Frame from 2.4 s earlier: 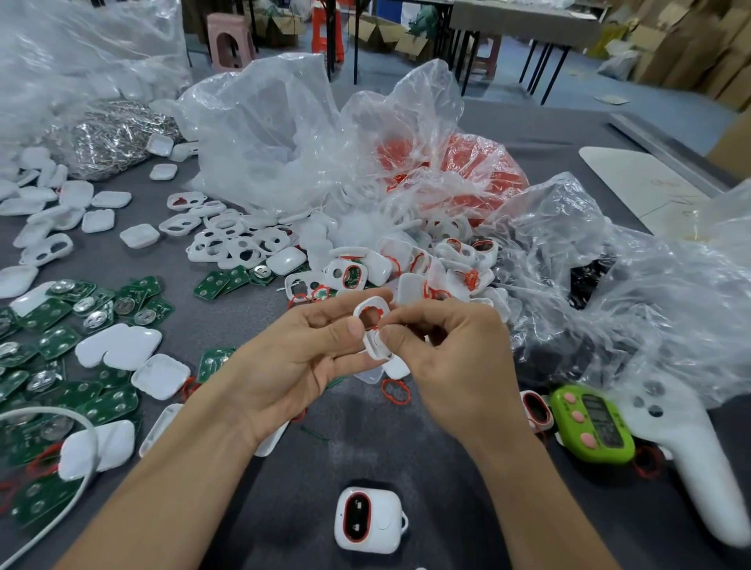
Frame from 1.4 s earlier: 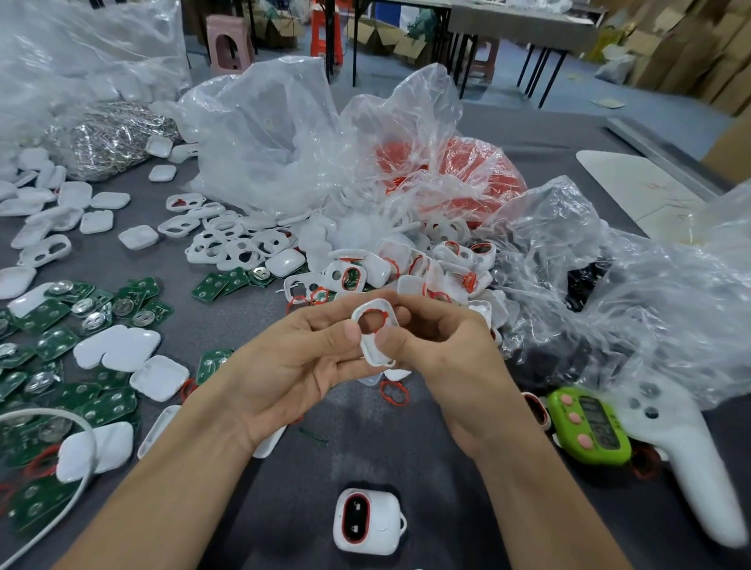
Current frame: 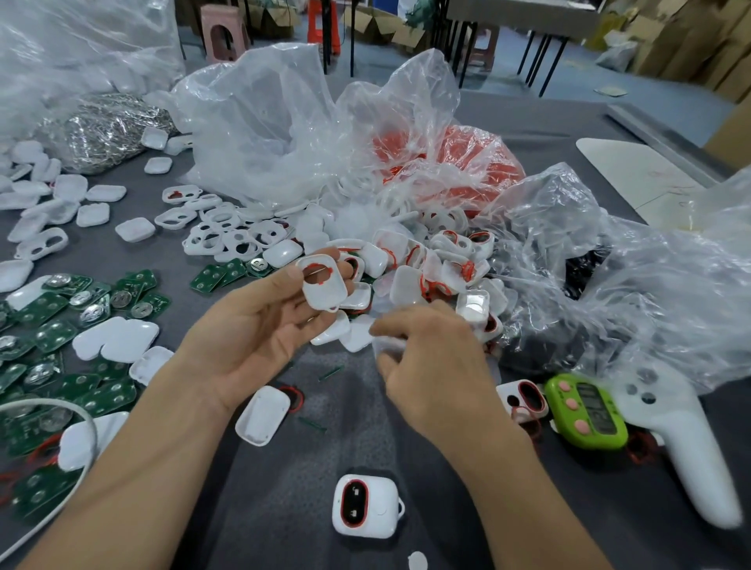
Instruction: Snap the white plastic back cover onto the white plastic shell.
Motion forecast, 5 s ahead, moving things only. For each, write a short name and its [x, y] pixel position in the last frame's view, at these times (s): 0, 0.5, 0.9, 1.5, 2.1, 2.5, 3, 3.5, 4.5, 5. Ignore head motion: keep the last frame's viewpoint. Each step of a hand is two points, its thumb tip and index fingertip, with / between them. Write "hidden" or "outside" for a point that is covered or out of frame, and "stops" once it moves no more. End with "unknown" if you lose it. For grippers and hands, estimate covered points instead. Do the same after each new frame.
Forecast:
white plastic shell with oval window: [322, 282] [344, 302] [345, 303] [345, 297] [353, 308] [367, 316] [380, 334] [387, 340] [371, 347] [375, 344]
black oval button insert: hidden hidden hidden hidden hidden [543, 229] [393, 317] [383, 326] hidden hidden
translucent silicone pad: [387, 347] [397, 357] [405, 366] [392, 390] stops
left hand: [303, 268]/[338, 251] [327, 284]/[365, 270] [329, 283]/[367, 274] [331, 280]/[365, 272] [340, 294]/[373, 283] [357, 297]/[382, 291] [368, 318]/[393, 308] [376, 325]/[395, 314] [375, 323]/[387, 301] [377, 321]/[382, 297]
right hand: [384, 351]/[366, 327] [420, 308]/[409, 301] [397, 335]/[393, 339] [532, 343]/[510, 337] [586, 283]/[574, 295] [552, 227]/[538, 219] [400, 311]/[393, 296] [393, 315]/[384, 305] [381, 325]/[383, 329] [379, 335]/[383, 326]

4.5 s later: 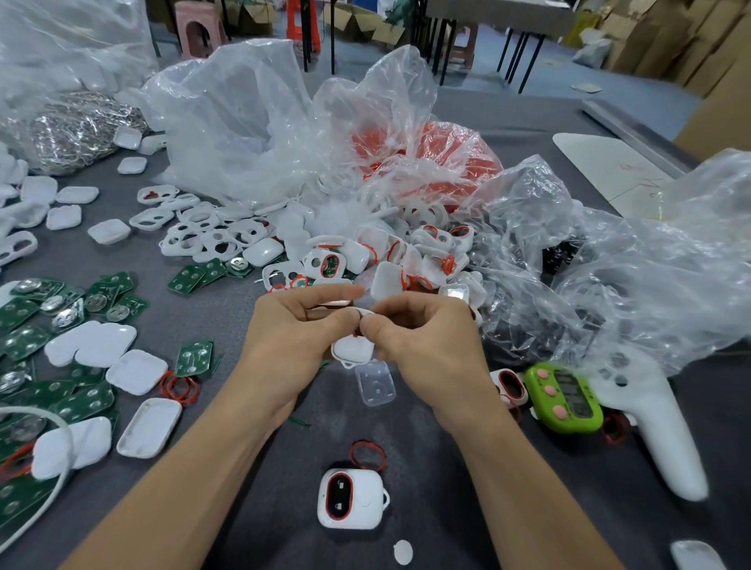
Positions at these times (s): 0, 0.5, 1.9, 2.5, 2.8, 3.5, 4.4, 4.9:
white plastic shell with oval window: [352, 342] [356, 339] [371, 325] [370, 327] [365, 320] [364, 319] [369, 333] [372, 321]
left hand: [356, 318]/[367, 296] [358, 316]/[362, 292] [346, 293]/[379, 301] [356, 319]/[388, 303] [355, 314]/[383, 299] [355, 319]/[377, 296] [361, 323]/[387, 309] [355, 314]/[387, 300]
right hand: [362, 320]/[364, 323] [361, 330]/[364, 321] [371, 309]/[373, 302] [371, 307]/[379, 289] [383, 324]/[383, 317] [361, 331]/[368, 338] [371, 341]/[367, 335] [409, 299]/[411, 297]

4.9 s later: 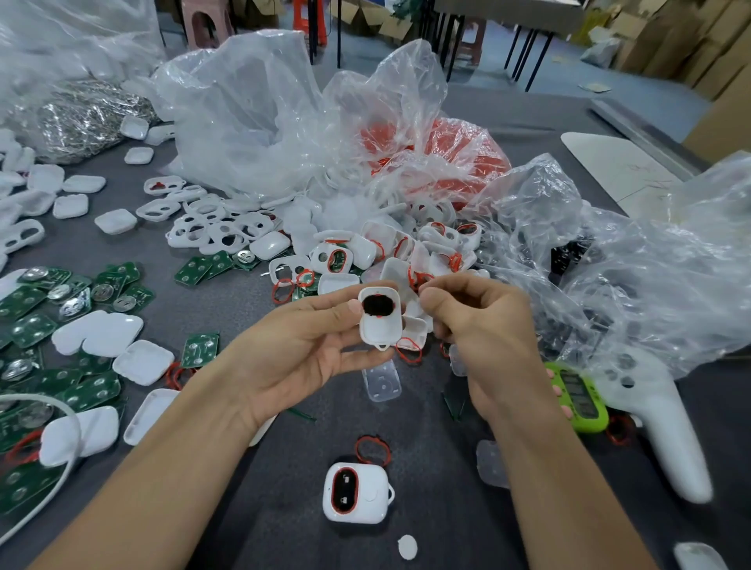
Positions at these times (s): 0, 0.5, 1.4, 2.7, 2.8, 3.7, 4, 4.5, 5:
white plastic shell with oval window: [380, 316] [351, 294] [374, 329] [367, 324] [361, 322] [366, 309] [315, 273] [279, 258] [250, 251]
black oval button insert: [378, 306] [348, 284] [369, 315] hidden hidden hidden hidden hidden hidden
translucent silicone pad: [381, 380] [384, 384] [387, 324] [367, 320] [361, 318] [365, 306] [313, 272] [276, 257] [244, 249]
left hand: [364, 309]/[395, 296] [336, 287]/[366, 266] [364, 319]/[391, 300] [363, 333]/[386, 305] [355, 331]/[380, 302] [357, 297]/[385, 284] [304, 266]/[326, 248] [266, 249]/[288, 229] [236, 240]/[259, 226]
right hand: [418, 295]/[420, 293] [377, 391]/[383, 375] [385, 334]/[401, 322] [370, 312]/[391, 316] [376, 311]/[390, 314] [369, 314]/[390, 305] [413, 313]/[411, 307] [381, 333]/[374, 312] [311, 299]/[312, 245]

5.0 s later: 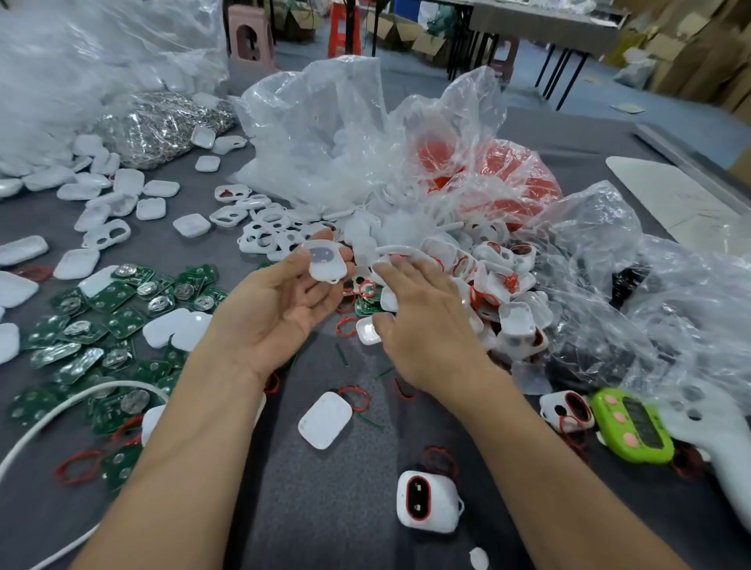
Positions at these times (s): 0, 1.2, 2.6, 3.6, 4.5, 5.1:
white plastic shell with oval window: [325, 261] [313, 256] [359, 276] [418, 303] [415, 315] [417, 318]
translucent silicone pad: [325, 260] [313, 255] [359, 274] [417, 301] [414, 312] hidden
green circuit board with coin battery: hidden hidden [435, 328] [462, 325] [436, 286] [427, 310]
left hand: [313, 250]/[335, 238] [302, 247]/[320, 235] [351, 268]/[370, 251] [426, 317]/[432, 279] [406, 298]/[436, 290] [410, 304]/[436, 290]
right hand: [375, 310]/[377, 258] [400, 281]/[392, 282] [447, 313]/[441, 316] [463, 316]/[461, 294] [443, 284]/[454, 269] [430, 299]/[434, 295]

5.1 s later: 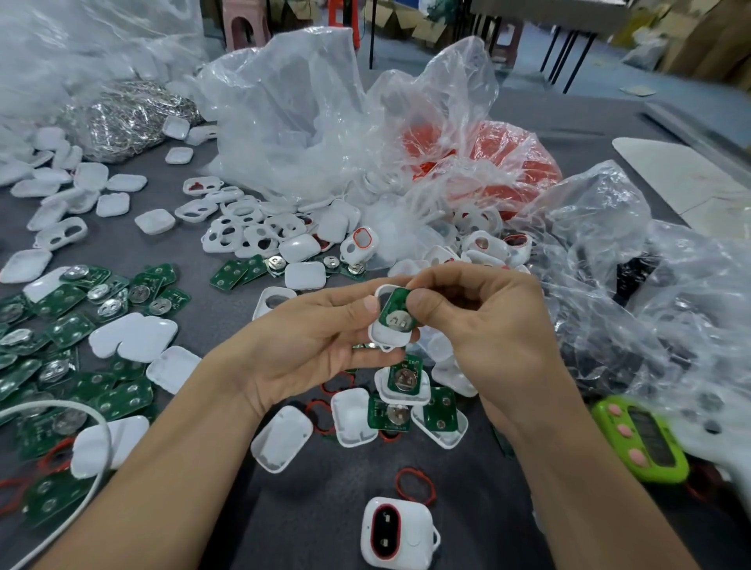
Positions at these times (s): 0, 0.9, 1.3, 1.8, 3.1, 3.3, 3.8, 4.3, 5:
white plastic shell with oval window: [391, 320] [394, 326] [393, 325] [391, 320] [392, 330] [392, 326] [386, 325] [384, 324] [314, 282]
green circuit board with coin battery: [399, 310] [394, 322] [392, 320] [391, 317] [390, 326] [390, 322] [388, 320] [386, 319] [314, 281]
left hand: [380, 304]/[415, 286] [388, 314]/[420, 295] [396, 333]/[424, 302] [396, 327]/[416, 297] [393, 340]/[418, 309] [390, 324]/[418, 305] [389, 320]/[410, 306] [384, 316]/[414, 303] [315, 280]/[334, 261]
right hand: [404, 297]/[406, 293] [393, 305]/[413, 271] [397, 299]/[402, 283] [407, 305]/[404, 280] [399, 307]/[401, 295] [400, 301]/[401, 295] [390, 319]/[391, 292] [387, 321]/[384, 296] [422, 340]/[399, 328]

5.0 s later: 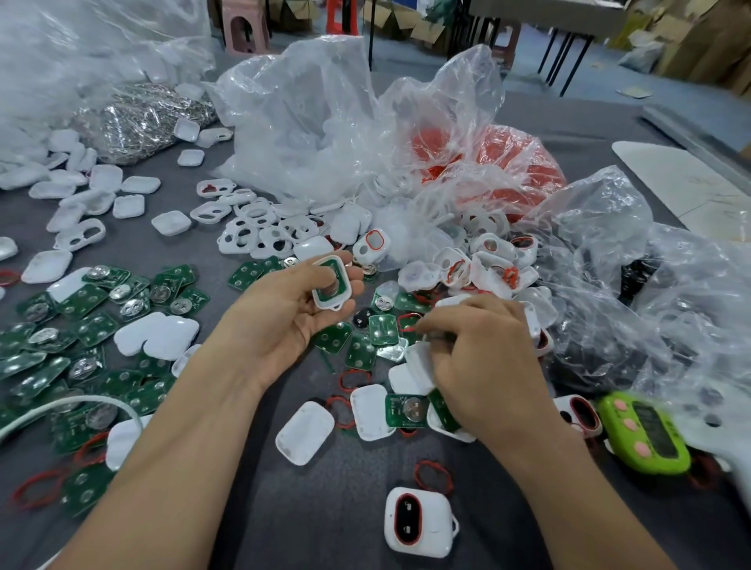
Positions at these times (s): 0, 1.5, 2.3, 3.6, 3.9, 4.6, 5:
white plastic shell with oval window: [331, 282] [363, 300] [378, 315] [367, 315] [369, 315] [384, 309] [381, 314]
white plastic back cover: [305, 433] [449, 296] [421, 306] [428, 302] [410, 310] [393, 304] [385, 308]
green circuit board with coin battery: [331, 281] [363, 298] [378, 312] [369, 312] [369, 313] [373, 308] hidden
left hand: [332, 280]/[350, 262] [361, 305]/[386, 276] [379, 323]/[411, 293] [373, 323]/[400, 288] [367, 296]/[399, 283] [373, 263]/[401, 273] [392, 298]/[401, 280]
right hand: [436, 338]/[413, 326] [446, 312]/[482, 308] [420, 311]/[426, 282] [436, 305]/[441, 293] [427, 314]/[431, 296] [403, 319]/[410, 312] [396, 332]/[399, 321]

